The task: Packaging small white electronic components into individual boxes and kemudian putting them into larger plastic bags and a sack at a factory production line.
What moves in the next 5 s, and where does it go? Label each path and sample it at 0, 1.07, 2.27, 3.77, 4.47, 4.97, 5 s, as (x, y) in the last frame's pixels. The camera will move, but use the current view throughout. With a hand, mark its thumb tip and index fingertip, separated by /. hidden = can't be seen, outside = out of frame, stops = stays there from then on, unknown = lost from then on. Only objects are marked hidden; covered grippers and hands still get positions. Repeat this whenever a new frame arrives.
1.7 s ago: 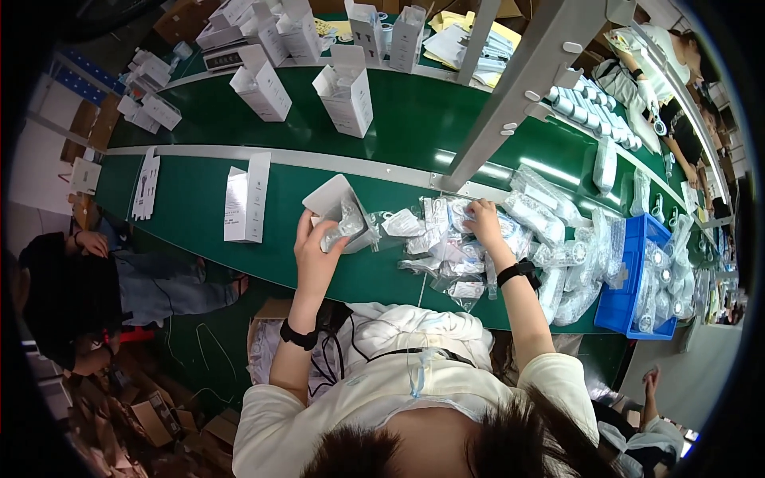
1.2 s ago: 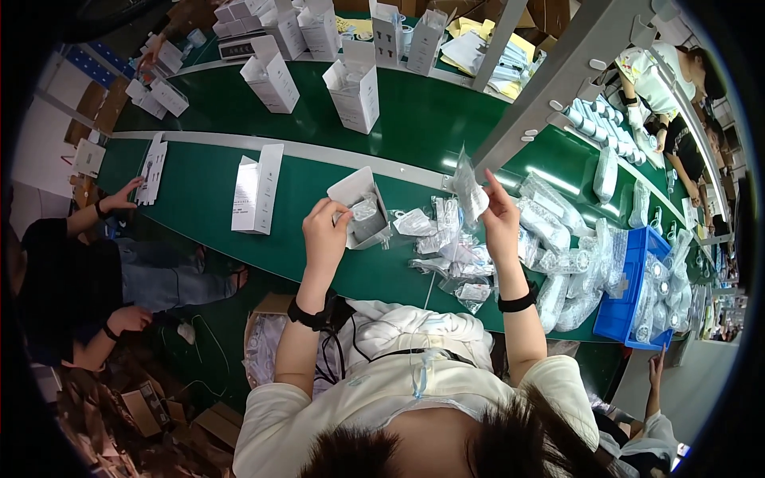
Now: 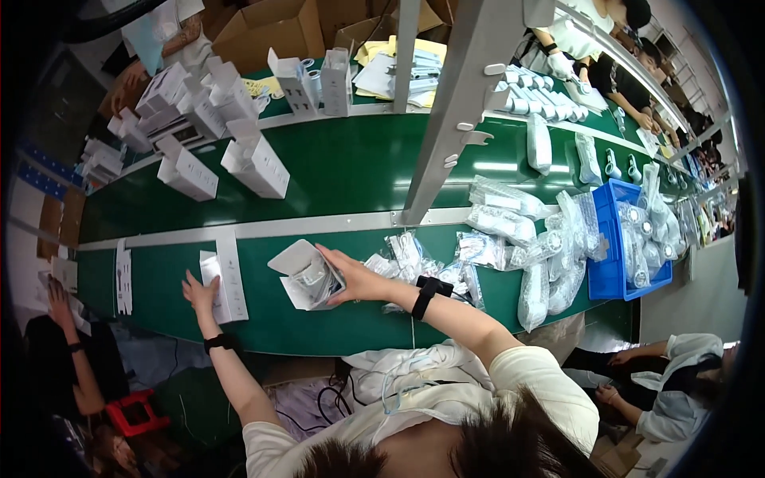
white product box: (308, 276) (304, 162) stops
white product box: (224, 280) (376, 257) (348, 277) (367, 142) (365, 155) stops
white product box: hidden hidden (226, 287) (223, 283) (373, 303) (420, 263) (425, 258)
bubble-wrapped device: (508, 197) (499, 201) (352, 279) hidden hidden hidden hidden
bubble-wrapped device: (539, 143) (539, 143) (539, 143) (539, 143) (491, 157) (519, 220) (518, 226)
small clear accessory bag: hidden hidden (416, 248) (365, 146) hidden hidden hidden
left hand: (209, 283)/(187, 275) (369, 299)/(350, 262) (360, 296)/(325, 286) (225, 288)/(197, 263) (371, 298)/(341, 272) (416, 286)/(404, 241) (419, 287)/(409, 243)
right hand: (332, 303)/(319, 243) (498, 209)/(488, 191) (417, 240)/(412, 223) (352, 165)/(397, 126) (485, 143)/(504, 129) (511, 225)/(499, 208) (512, 226)/(499, 211)

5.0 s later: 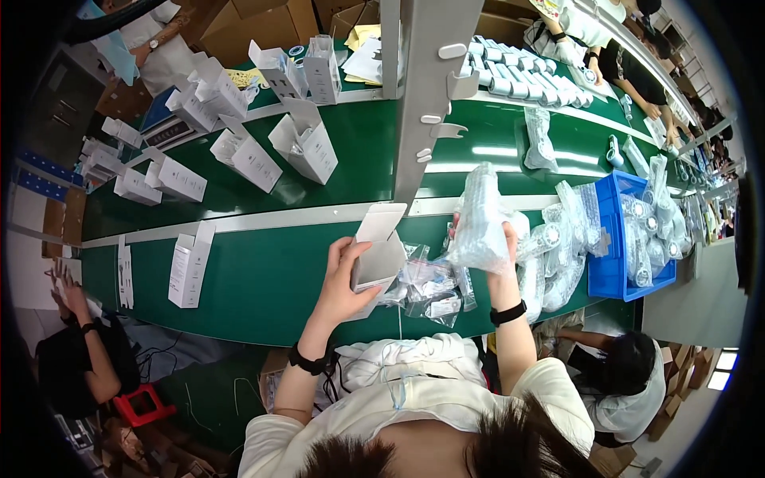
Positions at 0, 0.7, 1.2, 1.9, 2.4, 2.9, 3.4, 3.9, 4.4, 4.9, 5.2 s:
white product box: (377, 257) (376, 263) (363, 278) (372, 274) (382, 244) (362, 130) (283, 158) stops
white product box: (189, 266) (189, 266) (189, 266) (189, 266) (189, 266) (218, 265) (357, 281) (377, 275) (411, 279) (395, 248) (350, 271)
bubble-wrapped device: (479, 222) (387, 237) (366, 281) hidden hidden hidden hidden hidden hidden hidden hidden
bubble-wrapped device: (539, 139) (539, 139) (539, 139) (539, 139) (539, 139) (539, 139) (506, 143) (486, 167) (461, 222) (436, 262) (372, 282)
small clear accessory bag: hidden (484, 254) (467, 238) (370, 284) (390, 238) (362, 137) hidden hidden hidden hidden hidden
left hand: (376, 288)/(361, 239) (392, 279)/(352, 257) (376, 301)/(342, 284) (361, 276)/(355, 275) (312, 260)/(295, 245) (225, 286)/(198, 267) (359, 315)/(317, 281) (373, 289)/(353, 263) (409, 292)/(387, 251) (404, 280)/(367, 268) (365, 294)/(329, 285)
right hand: (490, 220)/(476, 201) (393, 243)/(411, 206) (468, 241)/(468, 221) (384, 300)/(377, 284) (386, 274)/(399, 216) (355, 166)/(386, 128) (513, 138)/(521, 134) (479, 144)/(493, 128) (450, 215)/(479, 199) (421, 254)/(424, 229) (420, 270)/(410, 261)

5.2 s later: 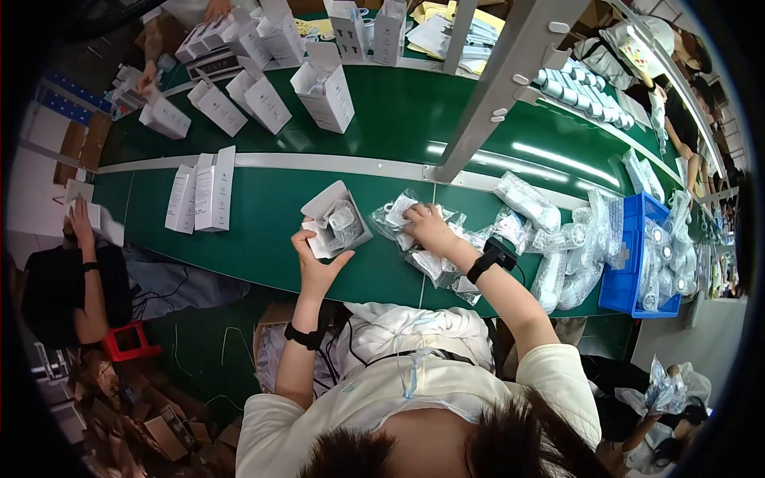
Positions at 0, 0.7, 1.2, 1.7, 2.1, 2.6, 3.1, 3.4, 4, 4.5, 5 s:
white product box: (336, 222) (336, 218) (347, 217) (375, 88) (346, 96) stops
white product box: (215, 191) (215, 191) (215, 191) (239, 202) (337, 238) (363, 214) (368, 204) (354, 213) (345, 213) (356, 206) (399, 83)
white product box: (182, 198) (182, 198) (182, 198) (182, 198) (182, 198) (182, 198) (182, 198) (182, 198) (182, 198) (182, 198) (287, 228)
bubble-wrapped device: (527, 201) (527, 201) (527, 201) (527, 201) (527, 201) (541, 192) (388, 189) (359, 226) hidden hidden hidden
small clear accessory bag: (416, 222) (402, 200) (341, 218) (377, 78) hidden hidden hidden hidden hidden hidden hidden
small clear accessory bag: hidden hidden hidden (399, 223) (399, 223) (399, 223) (399, 223) (399, 223) (358, 232) (360, 218) (392, 89)
left hand: (349, 251)/(311, 234) (321, 226)/(314, 225) (314, 216)/(307, 210) (246, 227)/(215, 197) (328, 242)/(294, 207) (357, 226)/(336, 182) (386, 235)/(356, 217) (367, 243)/(332, 226) (340, 228)/(333, 227) (323, 205)/(317, 201) (290, 217)/(270, 209)
right hand: (417, 242)/(407, 230) (397, 199)/(395, 167) (351, 239)/(348, 183) (363, 97)/(404, 58) (440, 206)/(435, 185) (544, 183)/(563, 158) (394, 197)/(405, 170) (400, 215)/(403, 191) (378, 228)/(382, 213) (363, 243)/(375, 180) (379, 118)/(421, 88)

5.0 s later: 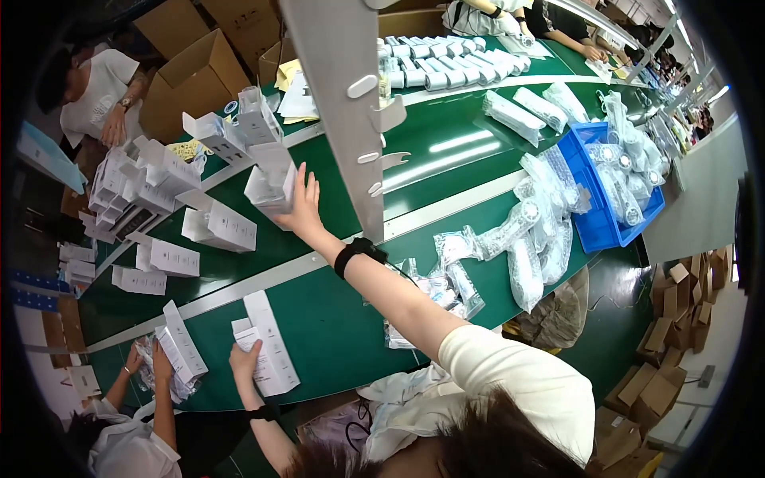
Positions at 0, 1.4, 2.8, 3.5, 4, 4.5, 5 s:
white product box: (273, 182) (208, 239) stops
white product box: (265, 347) (318, 293) (344, 298) (352, 288) (341, 266) (275, 201) (267, 207)
bubble-wrapped device: (508, 229) (338, 286) (350, 306) hidden hidden hidden hidden
bubble-wrapped device: (525, 274) (525, 274) (525, 274) (525, 274) (525, 274) (525, 274) (520, 244)
small clear accessory bag: (457, 246) (457, 246) (465, 241) (354, 296) (339, 279) hidden hidden
left hand: (260, 342)/(240, 341) (364, 303)/(323, 312) (362, 318)/(340, 309) (341, 305)/(336, 307) (324, 319)/(306, 315) (287, 376)/(272, 380) (366, 325)/(356, 316)
right hand: (279, 218)/(299, 168) (339, 285)/(347, 257) (462, 243)/(458, 233) (365, 315)/(353, 311) (355, 303)/(337, 257) (292, 233)/(316, 186) (502, 264)/(509, 243)

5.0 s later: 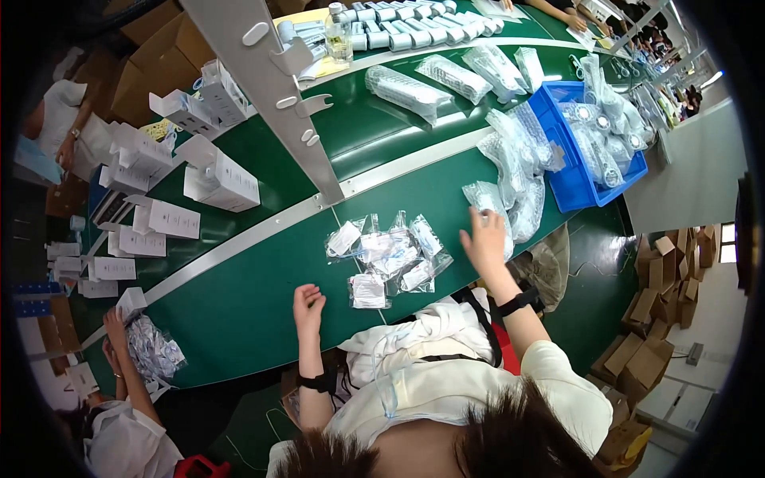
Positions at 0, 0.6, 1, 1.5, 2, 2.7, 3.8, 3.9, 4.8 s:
white product box: (130, 305) (130, 305) (130, 305) (130, 305) (131, 291) (259, 263) (392, 233) (390, 235) (369, 249)
bubble-wrapped device: (488, 213) (448, 206) (447, 197) (457, 204) (457, 204) (457, 204) (493, 181) (488, 174) (355, 203)
left hand: (323, 296)/(314, 286) (430, 260)/(415, 215) (417, 264)/(388, 228) (185, 283)/(163, 286) (154, 276)/(138, 276) (312, 323)/(305, 314) (390, 263)/(358, 238) (392, 263)/(356, 244) (374, 245)/(343, 254)
right hand: (469, 234)/(477, 212) (450, 221)/(456, 191) (444, 229)/(440, 200) (440, 233)/(432, 219) (439, 235)/(431, 224) (353, 258)/(331, 244) (489, 162)/(487, 140) (494, 151)/(493, 128) (357, 231)/(356, 205)

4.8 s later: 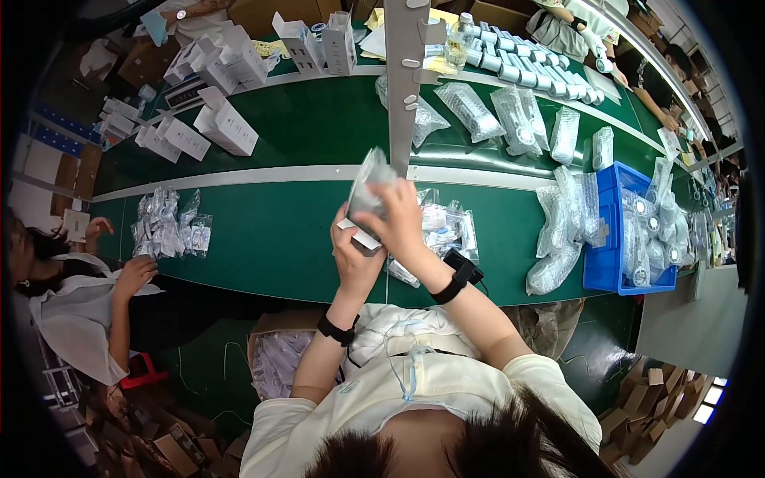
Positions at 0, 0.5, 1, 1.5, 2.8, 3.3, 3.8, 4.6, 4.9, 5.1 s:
white product box: (362, 227) (317, 227) (312, 224) (273, 128) hidden hidden hidden hidden hidden hidden
bubble-wrapped device: (373, 185) (324, 236) hidden hidden hidden hidden hidden hidden hidden hidden
small clear accessory bag: hidden (395, 215) (323, 225) (264, 123) hidden hidden hidden hidden hidden hidden
gray-green woven sack: (547, 326) (547, 326) (547, 326) (547, 326) (547, 326) (547, 326) (588, 343) (627, 335) (601, 330) (589, 328)
left hand: (377, 233)/(345, 226) (330, 243)/(313, 229) (312, 234)/(308, 235) (246, 121)/(243, 124) (476, 237)/(484, 206) (511, 338)/(521, 334) (544, 309)/(549, 304) (586, 323)/(588, 323) (571, 360)/(574, 358) (572, 366)/(573, 363)
right hand: (366, 213)/(374, 189) (406, 214)/(398, 200) (332, 240)/(328, 224) (424, 257)/(423, 242) (520, 322)/(538, 310) (499, 382)/(504, 381) (554, 420)/(560, 415) (572, 338)/(571, 330) (556, 325)/(553, 318) (546, 325)/(542, 320)

